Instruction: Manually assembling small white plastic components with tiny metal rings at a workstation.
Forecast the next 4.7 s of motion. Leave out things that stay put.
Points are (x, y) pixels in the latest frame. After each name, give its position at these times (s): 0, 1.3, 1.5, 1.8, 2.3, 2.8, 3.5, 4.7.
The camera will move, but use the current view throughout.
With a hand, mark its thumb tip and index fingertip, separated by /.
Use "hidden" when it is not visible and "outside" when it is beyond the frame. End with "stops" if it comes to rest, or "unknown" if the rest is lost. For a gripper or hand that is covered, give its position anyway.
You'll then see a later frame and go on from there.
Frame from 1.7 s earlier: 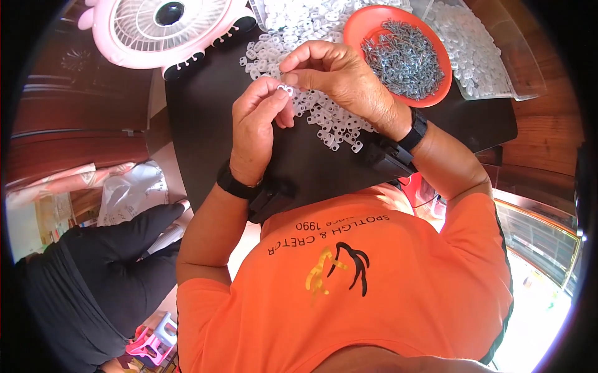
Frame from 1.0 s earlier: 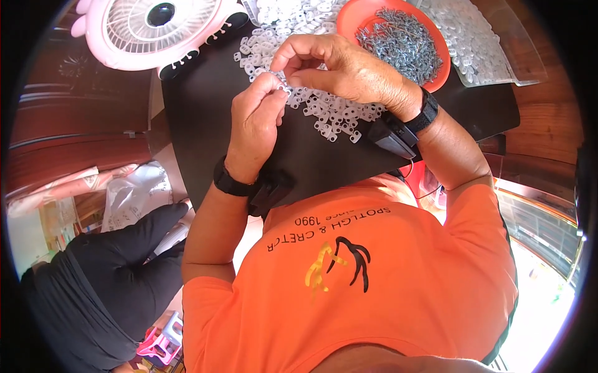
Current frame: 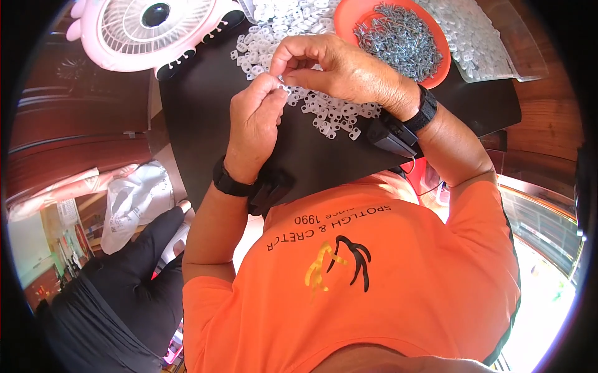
white plastic plate with holes: hidden (276, 81) (279, 83) (279, 85) (236, 68) (246, 72) (260, 76) (266, 77)
right hand: (289, 79)/(279, 76) (287, 67)/(277, 62) (286, 77)/(282, 75) (285, 79)/(290, 76) (297, 63)/(294, 56) (299, 75)/(295, 67) (284, 67)/(269, 61) (281, 76)/(272, 67)

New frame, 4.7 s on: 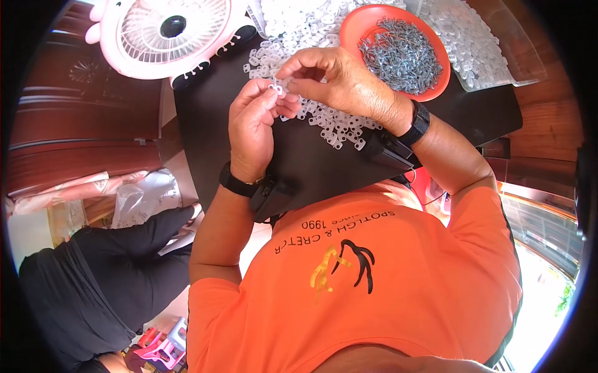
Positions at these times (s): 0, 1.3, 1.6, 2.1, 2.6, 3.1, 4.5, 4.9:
white plastic plate with holes: (277, 90) (281, 91) (283, 91) (282, 93) (283, 91) (281, 90) (289, 97) (283, 98)
white plastic cap piece: (284, 86) (290, 71) (288, 79) (287, 86) (284, 87) (282, 87) (290, 95) (284, 97)
left hand: (269, 89)/(281, 90) (279, 92)/(283, 100) (280, 93)/(285, 104) (282, 94)/(286, 107) (278, 95)/(285, 106) (277, 94)/(288, 101) (278, 96)/(293, 107) (272, 96)/(291, 105)
right hand: (291, 89)/(283, 80) (297, 72)/(290, 71) (296, 77)/(290, 74) (293, 85)/(288, 81) (291, 96)/(286, 85) (290, 103)/(285, 84) (290, 111)/(283, 94) (288, 108)/(282, 101)

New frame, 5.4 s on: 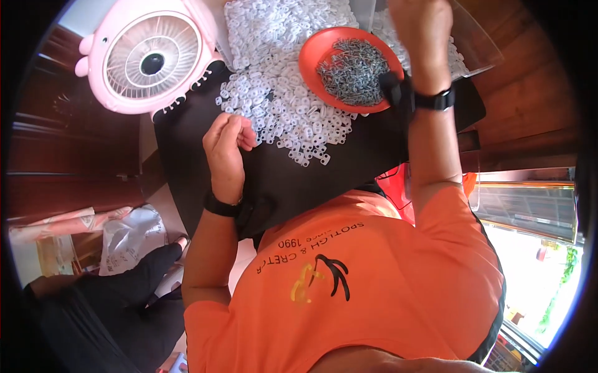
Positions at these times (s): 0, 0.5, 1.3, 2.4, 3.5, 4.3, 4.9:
white plastic plate with holes: hidden hidden (258, 117) (249, 122) (246, 131) (255, 125) (255, 125)
left hand: (236, 117)/(249, 125) (230, 115)/(243, 122) (250, 118)/(261, 123) (251, 124)/(263, 129) (244, 131)/(250, 141) (250, 128)/(258, 140) (248, 127)/(259, 139)
right hand: outside (288, 116)/(277, 103) (264, 112)/(258, 110) (260, 121)/(260, 114) (372, 352)/(368, 314) (324, 57)/(326, 49) (327, 60)/(332, 59)

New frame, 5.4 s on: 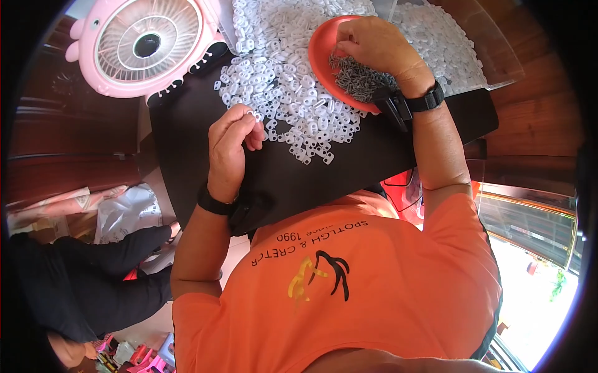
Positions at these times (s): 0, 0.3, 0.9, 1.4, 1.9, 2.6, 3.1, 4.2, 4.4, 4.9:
tiny metal ring: hidden hidden hidden hidden hidden (279, 85) (262, 105) (261, 111) (259, 116) hidden
left hand: (246, 115)/(256, 129) (249, 116)/(258, 130) (249, 116)/(258, 131) (249, 116)/(258, 130) (248, 115)/(258, 130) (252, 114)/(260, 127) (256, 114)/(263, 126) (261, 121)/(262, 137) (261, 123)/(264, 137) (259, 115)/(265, 126)
right hand: (340, 43)/(347, 43) (345, 38)/(354, 38) (336, 51)/(338, 50) (334, 59)/(334, 56) (340, 53)/(333, 52) (293, 85)/(283, 83) (269, 104)/(263, 106) (269, 109)/(265, 106) (268, 114)/(265, 110) (270, 97)/(257, 88)

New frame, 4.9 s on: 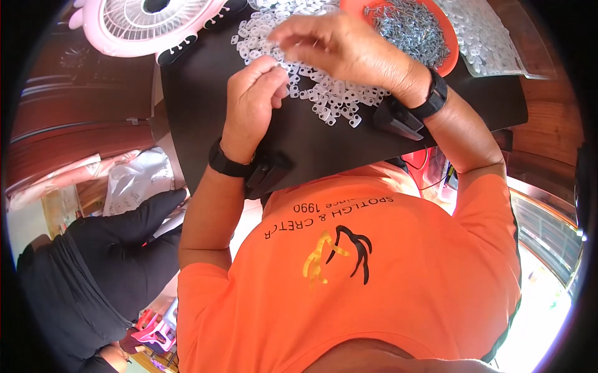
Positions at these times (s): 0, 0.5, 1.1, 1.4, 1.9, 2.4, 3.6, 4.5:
white plastic plate with holes: (283, 66) (246, 54) (244, 48) (236, 47) (230, 45) (258, 55) (269, 65) (271, 66)
left hand: (280, 70)/(285, 83) (241, 57)/(254, 70) (244, 52)/(254, 45) (230, 48)/(243, 47) (228, 48)/(238, 50) (254, 55)/(267, 66) (265, 66)/(276, 78) (270, 70)/(277, 83)
right hand: (292, 51)/(279, 41) (312, 52)/(312, 45) (320, 33)/(319, 28) (286, 46)/(282, 40) (284, 57)/(281, 50) (285, 43)/(282, 40) (287, 45)/(277, 44) (287, 53)/(275, 48)

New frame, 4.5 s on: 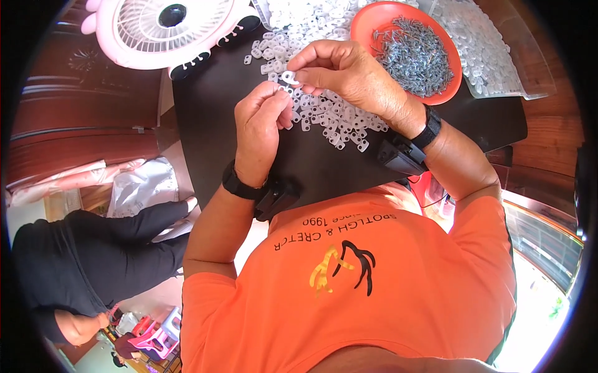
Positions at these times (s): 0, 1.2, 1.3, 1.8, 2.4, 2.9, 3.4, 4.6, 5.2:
white plastic cap piece: (290, 78) (291, 87) (292, 89) (294, 93) (290, 93) (294, 93) hidden hidden hidden
left hand: (283, 93)/(290, 106) (282, 89)/(299, 97) (280, 87)/(297, 96) (279, 89)/(302, 93) (275, 88)/(298, 91) (279, 91)/(302, 96) (257, 84)/(277, 87) (253, 69)/(267, 70) (253, 67)/(265, 70)
right hand: (301, 77)/(289, 71) (294, 100)/(282, 78) (296, 102)/(283, 82) (299, 103)/(295, 91) (291, 109)/(281, 86) (294, 103)/(294, 93) (334, 31)/(328, 13) (288, 95)/(284, 91) (300, 94)/(298, 89)

